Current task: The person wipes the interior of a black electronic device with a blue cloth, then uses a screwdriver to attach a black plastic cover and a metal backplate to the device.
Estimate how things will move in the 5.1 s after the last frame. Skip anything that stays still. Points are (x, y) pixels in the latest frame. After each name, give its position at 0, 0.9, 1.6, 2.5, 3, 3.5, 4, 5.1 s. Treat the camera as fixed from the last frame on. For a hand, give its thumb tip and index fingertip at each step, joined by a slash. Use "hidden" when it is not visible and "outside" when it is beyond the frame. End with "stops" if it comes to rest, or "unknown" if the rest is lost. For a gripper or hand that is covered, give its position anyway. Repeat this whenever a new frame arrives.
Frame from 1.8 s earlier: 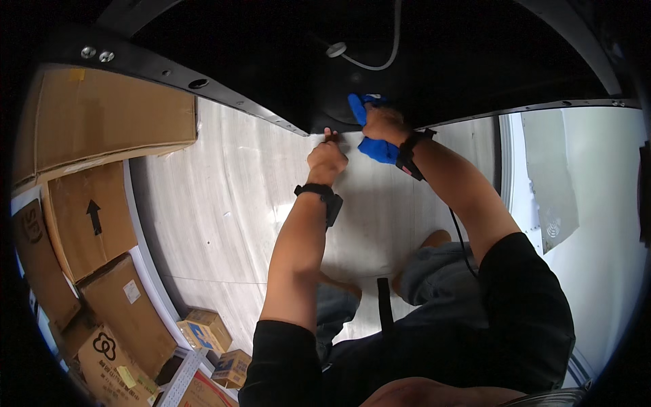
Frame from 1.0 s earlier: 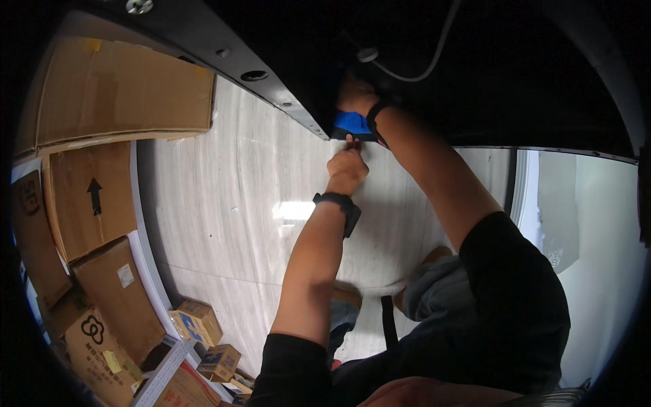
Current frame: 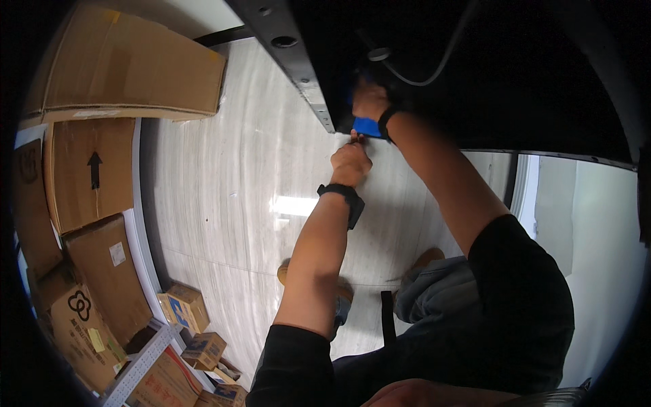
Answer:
blue microfiber cloth: (364, 122) (363, 129) (394, 136) (381, 131) (374, 128) (399, 136) (393, 137) (381, 132)
left hand: (359, 159)/(358, 143) (356, 157)/(346, 137) (357, 152)/(347, 128) (362, 153)/(352, 126) (356, 153)/(350, 128) (350, 153)/(353, 124) stops
right hand: (355, 109)/(356, 96) (361, 150)/(351, 137) (389, 155)/(379, 127) (373, 147)/(362, 123) (367, 143)/(356, 119) (393, 152)/(380, 125) (388, 156)/(374, 131) (379, 148)/(363, 127)

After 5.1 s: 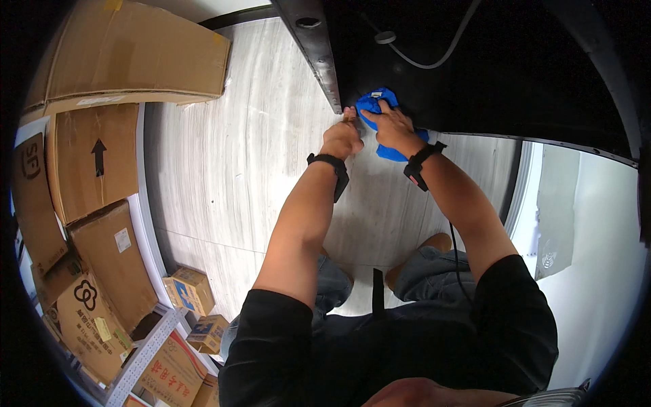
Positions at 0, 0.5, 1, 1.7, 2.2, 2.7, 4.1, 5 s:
blue microfiber cloth: (382, 115) (375, 106) (392, 120) (413, 127) (413, 129) (399, 130) (586, 160) (638, 189)
left hand: (353, 140)/(349, 106) (357, 146)/(354, 117) (355, 143)/(352, 117) (356, 141)/(349, 110) (353, 143)/(349, 110) (348, 143)/(347, 110) (585, 135)/(577, 127) (602, 205)/(629, 187)
right hand: (380, 131)/(364, 110) (361, 112)/(350, 102) (386, 136)/(372, 115) (403, 124)/(415, 111) (397, 126)/(423, 107) (387, 143)/(392, 113) (563, 166)/(605, 153) unknown

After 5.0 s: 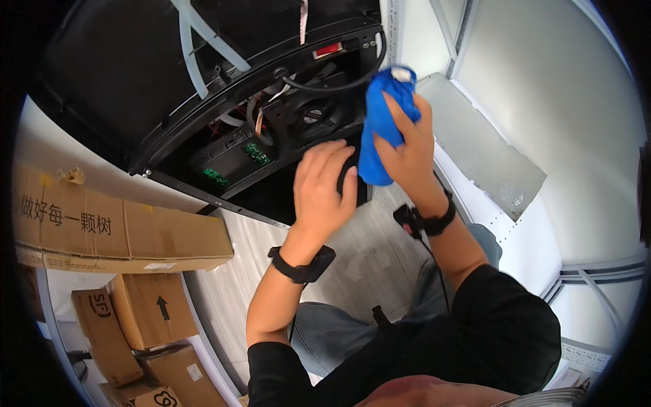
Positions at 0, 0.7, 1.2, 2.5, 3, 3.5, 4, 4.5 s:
blue microfiber cloth: (384, 122) (338, 156) (327, 159) (333, 142) (318, 149) (330, 144) (328, 148) (344, 154)
left hand: (352, 170)/(351, 147) (302, 182)/(288, 152) (304, 174)/(285, 143) (310, 173)/(285, 133) (309, 176)/(290, 140) stops
right hand: (384, 137)/(387, 100) (342, 170)/(331, 133) (331, 175)/(317, 143) (340, 141)/(321, 98) (324, 155)/(297, 115) (337, 141)/(316, 95) (336, 140)/(316, 94) (345, 143)/(355, 90)

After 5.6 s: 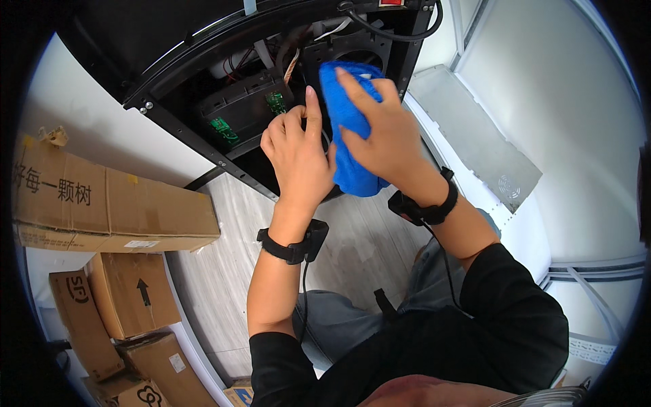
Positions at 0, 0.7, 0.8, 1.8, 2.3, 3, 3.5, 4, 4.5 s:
blue microfiber cloth: (348, 124) (370, 112) (369, 121) (305, 159) (367, 140) (327, 157) (275, 173) (322, 156) (258, 163)
left hand: (328, 142)/(312, 92) (324, 138)/(322, 92) (324, 137)/(323, 92) (277, 149)/(272, 109) (291, 148)/(296, 118) (285, 157)/(290, 121) (257, 172)/(237, 121) (255, 175)/(229, 120) (265, 146)/(225, 114)
right hand: (353, 127)/(343, 72) (369, 107)/(386, 54) (369, 113)/(390, 65) (310, 164)/(298, 123) (370, 134)/(378, 95) (328, 153)/(326, 114) (272, 179)/(257, 146) (324, 152)/(317, 117) (259, 182)/(240, 154)

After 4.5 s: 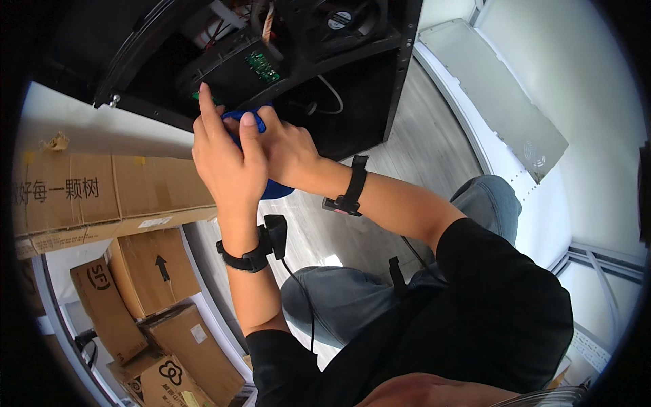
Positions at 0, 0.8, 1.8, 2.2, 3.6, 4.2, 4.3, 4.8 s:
blue microfiber cloth: (254, 130) (319, 111) (470, 96) hidden hidden hidden hidden hidden
left hand: (252, 114)/(205, 86) (253, 111)/(243, 100) (396, 185)/(382, 96) unknown
right hand: (257, 150)/(233, 124) (320, 110)/(318, 67) (470, 105)/(474, 11) unknown

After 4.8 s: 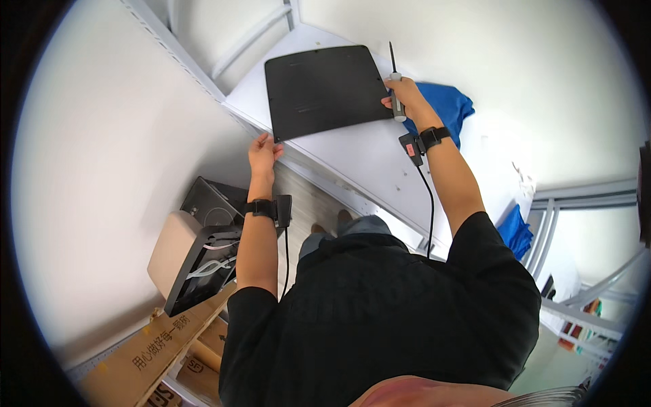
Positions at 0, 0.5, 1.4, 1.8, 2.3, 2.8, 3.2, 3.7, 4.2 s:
gray-handled screwdriver: (396, 85) (386, 79) (288, 196) (246, 234) (246, 229) (252, 230) (248, 224) (247, 222) (248, 217)
black plastic cover: (325, 92) (324, 95) (204, 274) (207, 297) (213, 287) (217, 285) (215, 282) (216, 281) (210, 286)
left hand: (271, 136)/(268, 134) (276, 144)/(276, 138) (183, 311)/(179, 305) (193, 314)/(192, 314) (201, 306)/(201, 307) (203, 303)/(203, 303) (202, 302)/(201, 302) (203, 302)/(202, 301) (194, 309)/(174, 313)
right hand: (385, 82)/(387, 85) (376, 76)/(378, 80) (267, 201)/(273, 190) (234, 243)/(237, 230) (234, 237)/(238, 225) (239, 235)/(242, 227) (236, 232)/(240, 222) (236, 231)/(240, 220) (234, 225)/(239, 213)

